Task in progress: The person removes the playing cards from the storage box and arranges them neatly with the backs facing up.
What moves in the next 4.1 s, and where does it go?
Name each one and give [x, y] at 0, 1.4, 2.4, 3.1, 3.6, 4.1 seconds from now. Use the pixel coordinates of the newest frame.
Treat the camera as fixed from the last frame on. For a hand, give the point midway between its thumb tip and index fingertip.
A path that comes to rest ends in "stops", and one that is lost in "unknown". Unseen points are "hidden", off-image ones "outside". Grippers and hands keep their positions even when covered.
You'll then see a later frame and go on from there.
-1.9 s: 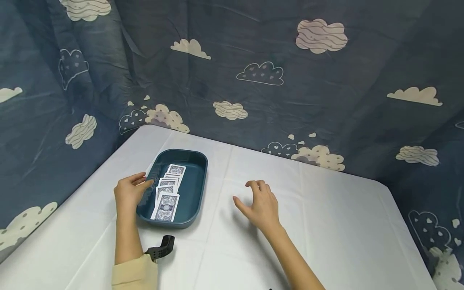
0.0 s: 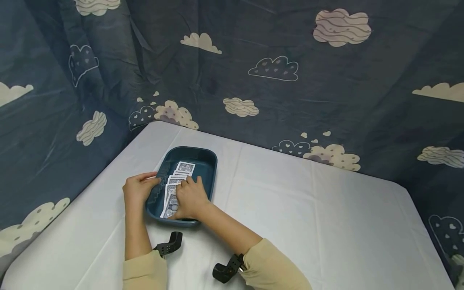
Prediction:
blue-backed playing card: [173, 206] [231, 164] [241, 189] stops
right hand: [183, 203] [234, 166] [202, 188] [187, 204] stops

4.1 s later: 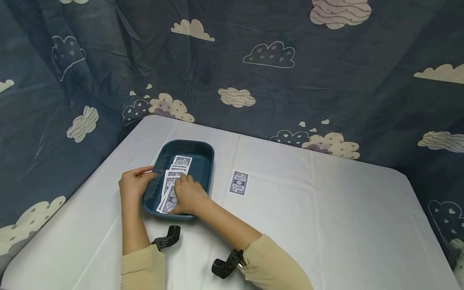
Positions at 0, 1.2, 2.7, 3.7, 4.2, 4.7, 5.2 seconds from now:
blue-backed playing card: [171, 199] [171, 199] [262, 187] stops
right hand: [182, 198] [180, 202] [268, 185] [228, 179] [183, 194] [180, 196] [178, 195]

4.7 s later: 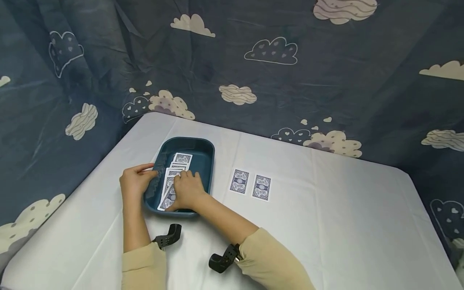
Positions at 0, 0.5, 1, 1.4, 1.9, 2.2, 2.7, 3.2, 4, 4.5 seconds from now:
blue-backed playing card: [170, 197] [169, 196] [168, 186] [223, 167] [283, 189] stops
right hand: [181, 194] [178, 194] [177, 188] [228, 167] [286, 188] [287, 192] [277, 181] [201, 171] [180, 192] [179, 193]

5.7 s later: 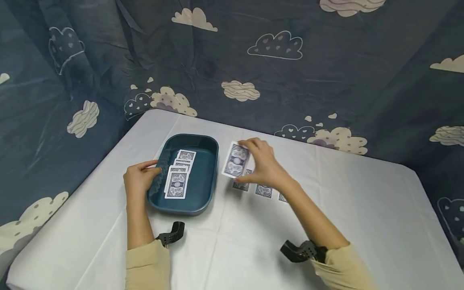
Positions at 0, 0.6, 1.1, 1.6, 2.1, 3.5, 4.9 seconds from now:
blue-backed playing card: [236, 160] [315, 197] [310, 195] stops
blue-backed playing card: [177, 184] [177, 184] [177, 184] [177, 184] [177, 184] [177, 177] [335, 204]
right hand: [244, 162] [318, 197] [313, 192] [260, 167] [197, 178] [189, 177] [342, 205]

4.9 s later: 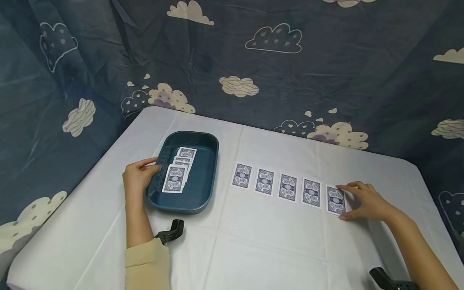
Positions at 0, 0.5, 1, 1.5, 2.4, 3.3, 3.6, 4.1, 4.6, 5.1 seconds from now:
blue-backed playing card: [174, 179] [174, 179] [174, 179] [171, 179] [173, 183] [172, 178] [181, 165] [254, 156] [356, 180] [360, 205]
right hand: [343, 202] [294, 167] [207, 162] [180, 180] [182, 182] [177, 177] [188, 166] [261, 157] [359, 180] [362, 207]

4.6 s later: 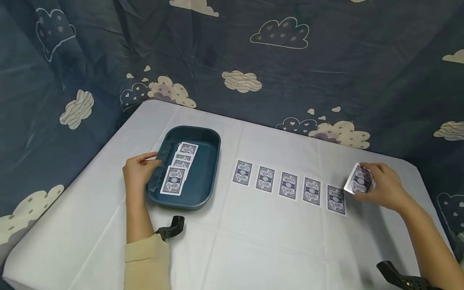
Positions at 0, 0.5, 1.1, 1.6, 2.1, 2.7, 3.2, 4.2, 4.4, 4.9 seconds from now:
blue-backed playing card: [360, 180] [363, 205] [359, 208] stops
blue-backed playing card: [173, 180] [173, 180] [173, 180] [173, 180] [173, 180] [170, 181] [170, 185] [226, 182] [229, 203] [232, 209]
right hand: [360, 180] [363, 207] [353, 194] [294, 164] [204, 167] [178, 180] [181, 184] [233, 182] [237, 201] [237, 208]

